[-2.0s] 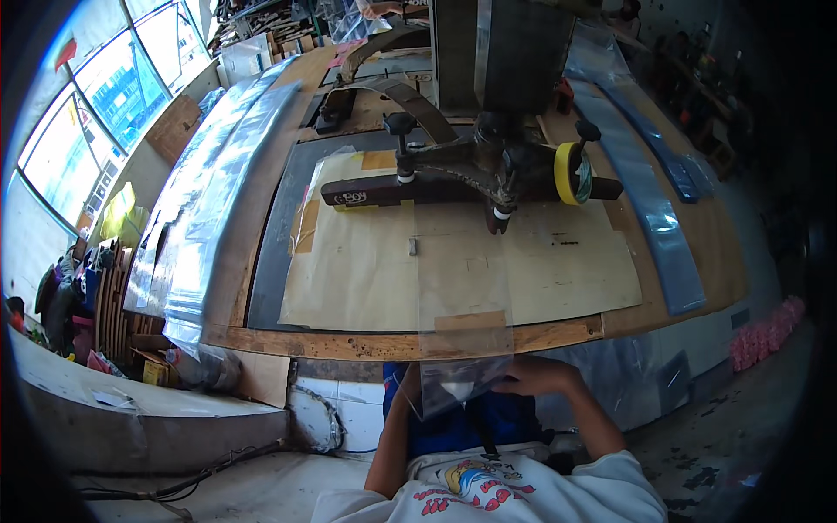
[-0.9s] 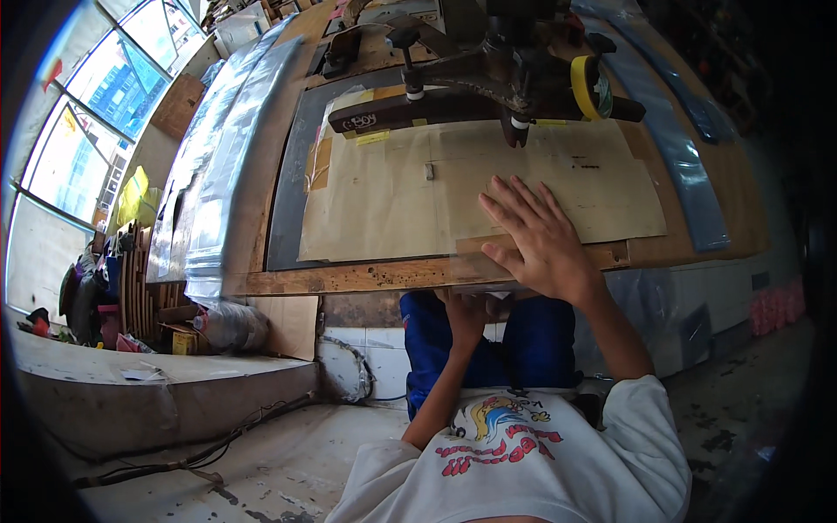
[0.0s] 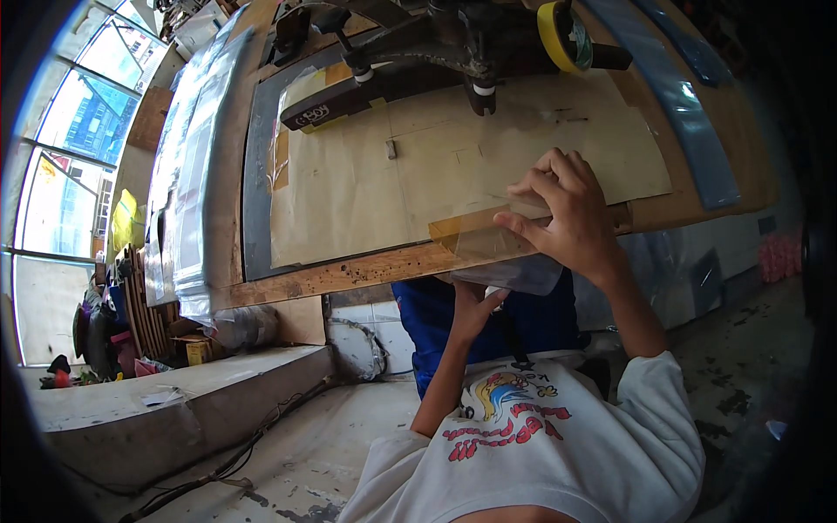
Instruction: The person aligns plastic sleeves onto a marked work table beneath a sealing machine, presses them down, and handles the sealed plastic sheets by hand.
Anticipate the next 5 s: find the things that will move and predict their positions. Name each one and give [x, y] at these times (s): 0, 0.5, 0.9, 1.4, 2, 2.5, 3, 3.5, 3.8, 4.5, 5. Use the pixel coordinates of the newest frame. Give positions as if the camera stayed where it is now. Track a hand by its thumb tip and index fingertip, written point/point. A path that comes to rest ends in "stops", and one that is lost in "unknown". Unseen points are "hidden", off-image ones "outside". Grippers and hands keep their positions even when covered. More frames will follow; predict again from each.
long clear plastic sleeve: [504, 242] [499, 237] [498, 241] [500, 244] [534, 279] [558, 279] [558, 282] [655, 296] [712, 337] [662, 74] [649, 53]
left hand: [502, 283]/[468, 245] [493, 273]/[487, 264] [487, 277]/[489, 268] [505, 282]/[504, 269] [510, 285]/[517, 272] [529, 282]/[532, 277] [474, 269]/[479, 264] [500, 273]/[506, 252] [572, 309]/[592, 293] [704, 193]/[707, 170] [713, 173]/[689, 137]
right hand: [506, 211]/[524, 189] [495, 250]/[488, 214] [470, 240]/[486, 199] [491, 219]/[507, 193] [568, 305]/[565, 297] [583, 296]/[589, 290] [614, 310]/[626, 310] [764, 338]/[769, 325] unknown

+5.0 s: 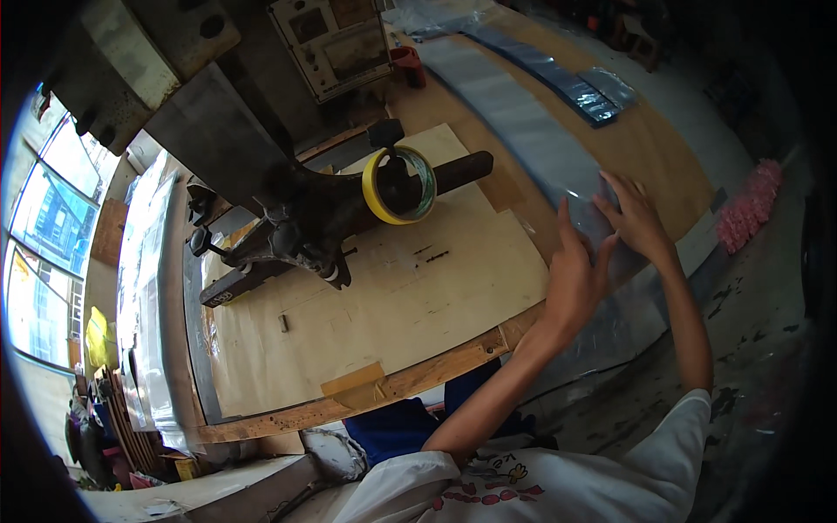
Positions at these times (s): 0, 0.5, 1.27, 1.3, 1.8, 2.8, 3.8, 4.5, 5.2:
long clear plastic sleeve: [526, 124] [548, 147] [532, 135] [532, 133] [503, 107] [503, 167] stops
long clear plastic sleeve: hidden hidden hidden hidden hidden [153, 365] [300, 415] [239, 357] [374, 380]
left hand: [612, 237]/[578, 208] [632, 281]/[613, 228] [628, 259]/[570, 210] [627, 259]/[570, 210] [629, 247]/[579, 202] [136, 384]/[150, 387] [206, 430]/[196, 395] [136, 418]/[97, 360] [414, 423]/[383, 390]
right hand: [593, 197]/[602, 170] [665, 176]/[661, 162] [628, 203]/[629, 195] [626, 204]/[628, 197] [625, 178]/[625, 173] [478, 280]/[485, 282] [526, 385]/[518, 377] [433, 405]/[434, 384] [415, 377]/[417, 339]

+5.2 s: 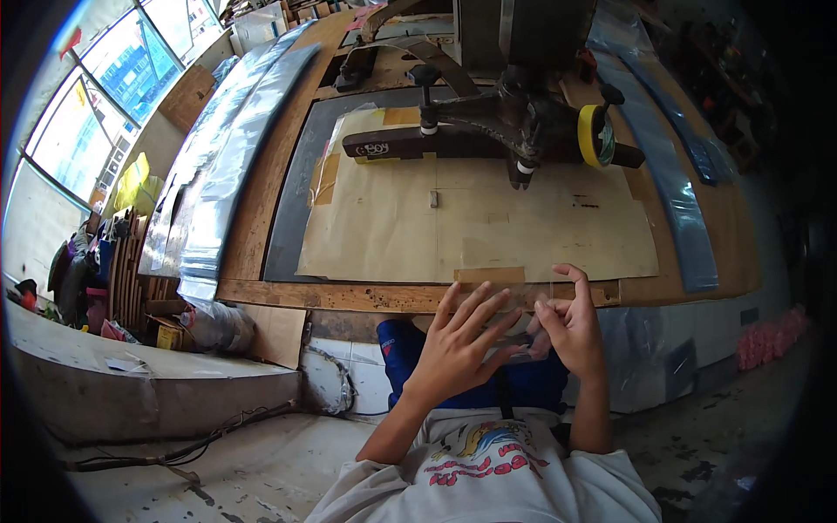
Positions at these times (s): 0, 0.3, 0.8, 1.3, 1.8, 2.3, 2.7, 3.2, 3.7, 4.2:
long clear plastic sleeve: [500, 288] [503, 275] [490, 232] [486, 238] [485, 224] [488, 213] [489, 208] [490, 206] [486, 208] [483, 205]
left hand: [511, 346]/[513, 296] [529, 352]/[516, 284] [504, 298]/[492, 258] [490, 216]/[470, 176] [494, 229]/[478, 188] [381, 88]/[396, 91] [402, 114]/[407, 107] [403, 115]/[414, 109] stops
right hand: [542, 297]/[551, 266] [541, 268]/[543, 250] [504, 273]/[497, 232] [507, 312]/[496, 266] [485, 309]/[492, 238] [500, 310]/[507, 254] [503, 271]/[513, 221] [501, 252]/[510, 205] [498, 277]/[498, 231] [488, 285]/[490, 236]

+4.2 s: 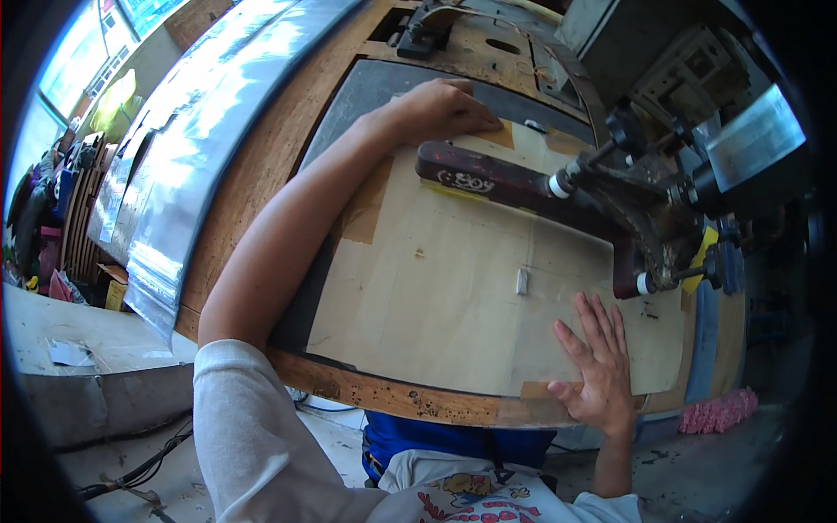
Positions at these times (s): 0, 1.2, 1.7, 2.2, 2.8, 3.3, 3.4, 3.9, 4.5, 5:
left hand: [488, 123]/[499, 117] [509, 126]/[531, 126] [518, 144]/[543, 142] [516, 141]/[536, 132] [519, 130]/[537, 127] stops
right hand: [543, 384]/[554, 321] [539, 395]/[551, 331] [556, 370]/[563, 332] [547, 376]/[558, 332] [543, 404]/[554, 358] [537, 406]/[545, 360] [537, 407]/[544, 359] [531, 404]/[539, 349] [531, 402]/[535, 356] [510, 400]/[503, 360]

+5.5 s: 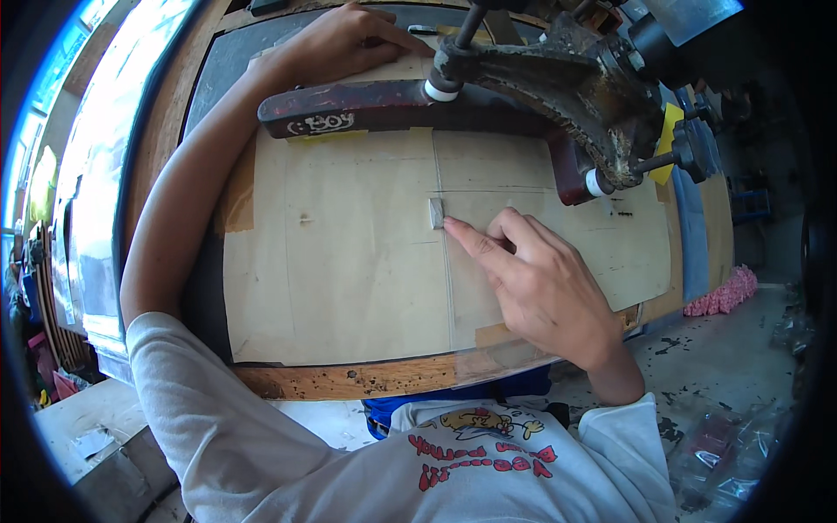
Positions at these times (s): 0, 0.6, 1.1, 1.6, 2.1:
left hand: [394, 45]/[408, 37] [395, 40]/[417, 34] [385, 31]/[427, 19] [383, 31]/[425, 23] [320, 3]/outside
right hand: [495, 269]/[460, 216] [475, 190]/[448, 135] [489, 255]/[444, 187] [474, 308]/[463, 250] [536, 329]/[546, 300]

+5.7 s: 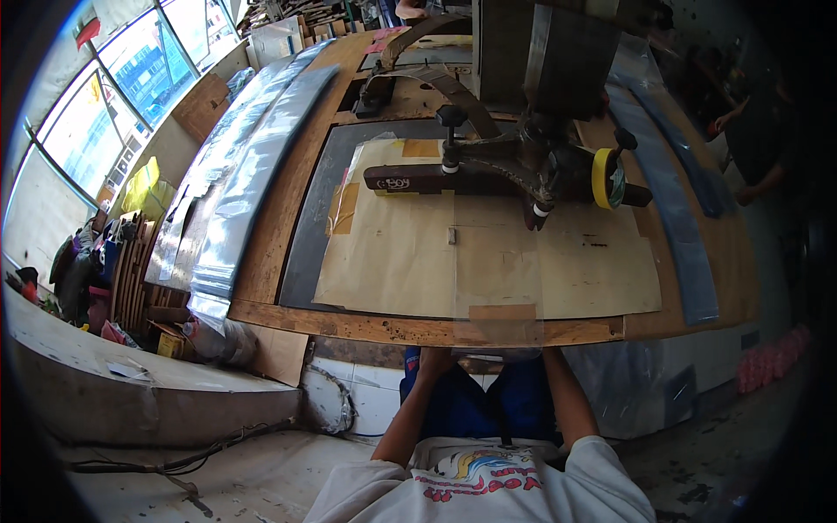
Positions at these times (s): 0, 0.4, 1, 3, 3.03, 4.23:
long clear plastic sleeve: [496, 248] [503, 256] [497, 309] [676, 234] [674, 235] [688, 229]
left hand: [461, 347]/[456, 328] [457, 347]/[457, 330] [466, 392]/[475, 378] [683, 333]/[681, 331] [682, 337]/[682, 334] [687, 367]/[703, 343]

